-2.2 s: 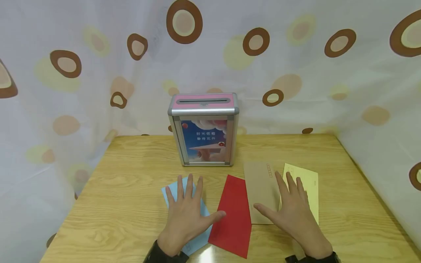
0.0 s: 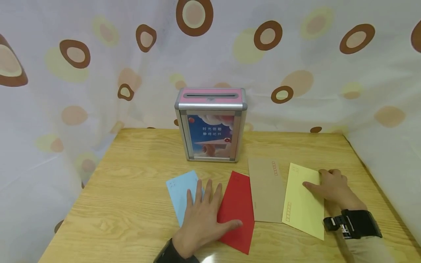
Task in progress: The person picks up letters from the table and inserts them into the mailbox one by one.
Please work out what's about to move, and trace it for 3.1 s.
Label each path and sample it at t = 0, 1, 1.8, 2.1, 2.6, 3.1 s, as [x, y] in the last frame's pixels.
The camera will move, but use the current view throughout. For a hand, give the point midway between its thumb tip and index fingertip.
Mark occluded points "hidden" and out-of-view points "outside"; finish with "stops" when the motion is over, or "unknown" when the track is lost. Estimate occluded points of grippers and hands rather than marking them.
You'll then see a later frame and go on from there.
yellow envelope: [305, 200] [299, 205] [298, 207] [288, 208] [266, 210] [258, 208]
brown kraft envelope: [267, 189] [267, 189] [262, 193] [254, 194] [248, 195] [253, 191]
right hand: [314, 175] [311, 181] [311, 177] [302, 178] [284, 183] [279, 183]

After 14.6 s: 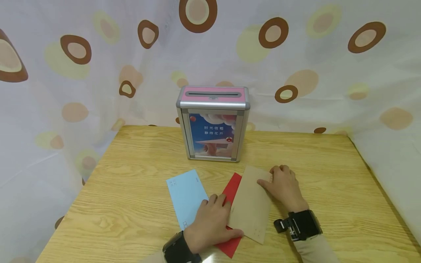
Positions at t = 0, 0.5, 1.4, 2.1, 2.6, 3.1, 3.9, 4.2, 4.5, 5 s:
brown kraft envelope: [251, 203] [251, 202] [250, 196] [249, 192] [246, 187] [242, 177] [239, 148] [237, 131] [234, 119] hidden
left hand: [239, 217] [238, 216] [237, 211] [236, 208] [234, 205] [228, 192] [222, 167] [220, 153] [215, 141] unknown
right hand: [267, 176] [270, 172] [270, 164] [267, 159] [263, 154] [262, 146] [265, 120] [264, 106] [266, 97] unknown

